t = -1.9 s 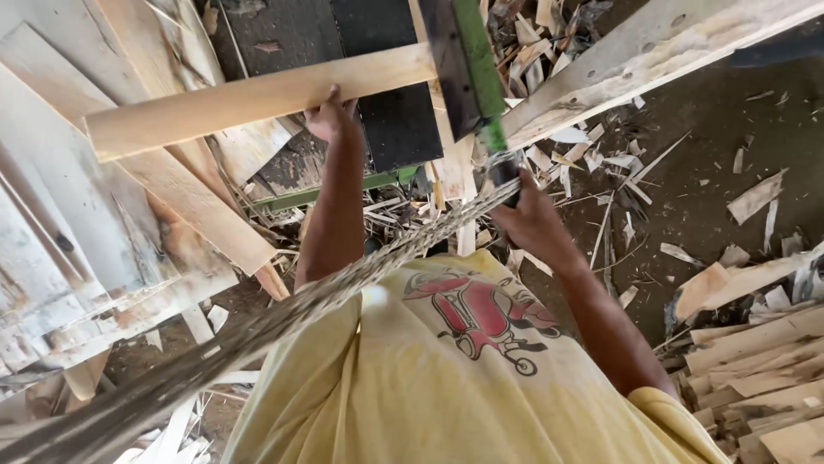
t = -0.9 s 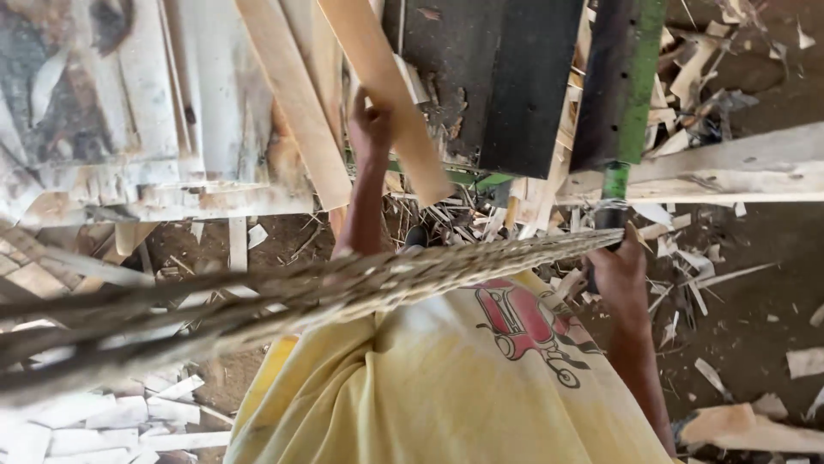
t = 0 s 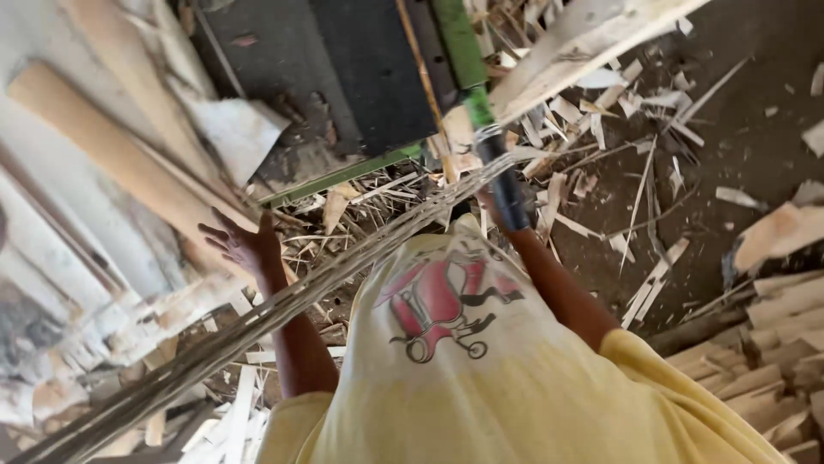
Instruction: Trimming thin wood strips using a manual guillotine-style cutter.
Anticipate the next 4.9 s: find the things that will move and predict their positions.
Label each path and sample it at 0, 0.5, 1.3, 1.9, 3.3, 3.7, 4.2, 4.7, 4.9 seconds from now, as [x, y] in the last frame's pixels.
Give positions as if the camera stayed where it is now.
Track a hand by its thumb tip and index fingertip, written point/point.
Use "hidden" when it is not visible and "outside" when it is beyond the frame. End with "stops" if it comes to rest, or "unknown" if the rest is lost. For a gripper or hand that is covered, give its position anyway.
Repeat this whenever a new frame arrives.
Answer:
pale wood strip with dark stains: hidden hidden [429, 59] outside [369, 46] [371, 72] [374, 81] [377, 79] [380, 74]
left hand: [276, 210]/[211, 210] [348, 106]/[315, 92] [353, 115]/[323, 101] [356, 105]/[322, 89] [404, 147]/[374, 127] [395, 160]/[374, 140] [390, 164]/[385, 148] [383, 168]/[373, 151] [386, 169]/[373, 152]
right hand: [480, 189]/[486, 176] [464, 185]/[473, 176] [454, 173]/[461, 175] [526, 115]/[527, 111] [425, 165]/[423, 172] [425, 162]/[419, 168] [431, 156]/[422, 162] [464, 143]/[455, 142] [475, 148]/[464, 137]

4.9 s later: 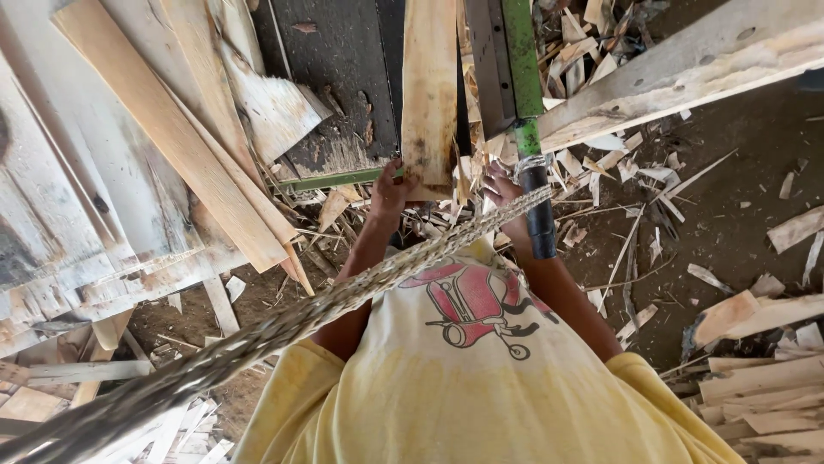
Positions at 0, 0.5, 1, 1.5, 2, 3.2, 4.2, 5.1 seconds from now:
pale wood strip with dark stains: [429, 88] [416, 81] [406, 69] [386, 98] [376, 97] [402, 78] [438, 56] [442, 65]
green cutter blade lever with black handle: [516, 58] [519, 58] [511, 52] [513, 67] [513, 73] [514, 58] [504, 64] [502, 74]
left hand: [416, 179]/[404, 160] [419, 177]/[403, 155] [399, 157]/[390, 140] [255, 120]/[238, 111] [348, 118]/[355, 124] [373, 78]/[360, 59] [434, 122]/[418, 98] [435, 109]/[421, 80]
right hand: [505, 176]/[494, 163] [527, 217]/[525, 189] [519, 226]/[522, 182] [520, 228]/[523, 183] [517, 220]/[529, 174] [523, 226]/[525, 191] [506, 218]/[523, 167] [511, 216]/[528, 166]

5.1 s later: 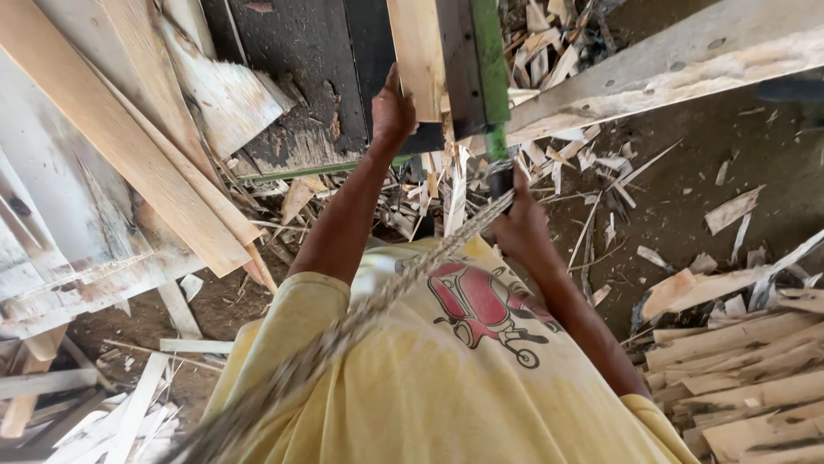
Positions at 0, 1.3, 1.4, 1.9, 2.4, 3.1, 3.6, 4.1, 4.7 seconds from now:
pale wood strip with dark stains: [417, 45] [378, 30] [378, 35] [389, 11] [386, 20] [396, 48] [406, 50] stops
green cutter blade lever with black handle: [484, 62] [475, 41] [476, 44] [482, 35] [485, 36] [483, 41] [485, 45] [483, 46] [479, 53]
left hand: [410, 93]/[394, 61] [384, 124]/[360, 98] [385, 123]/[357, 95] [399, 121]/[371, 92] [373, 124]/[363, 86] [395, 160]/[368, 144] [392, 154]/[391, 154] [421, 157]/[392, 141] [408, 133]/[395, 98]
right hand: [491, 213]/[509, 161] [487, 224]/[492, 192] [487, 223]/[493, 191] [489, 219]/[495, 190] [489, 220]/[500, 189] [493, 216]/[498, 186] [491, 211]/[489, 197] [492, 220]/[500, 187] [490, 217]/[499, 180]

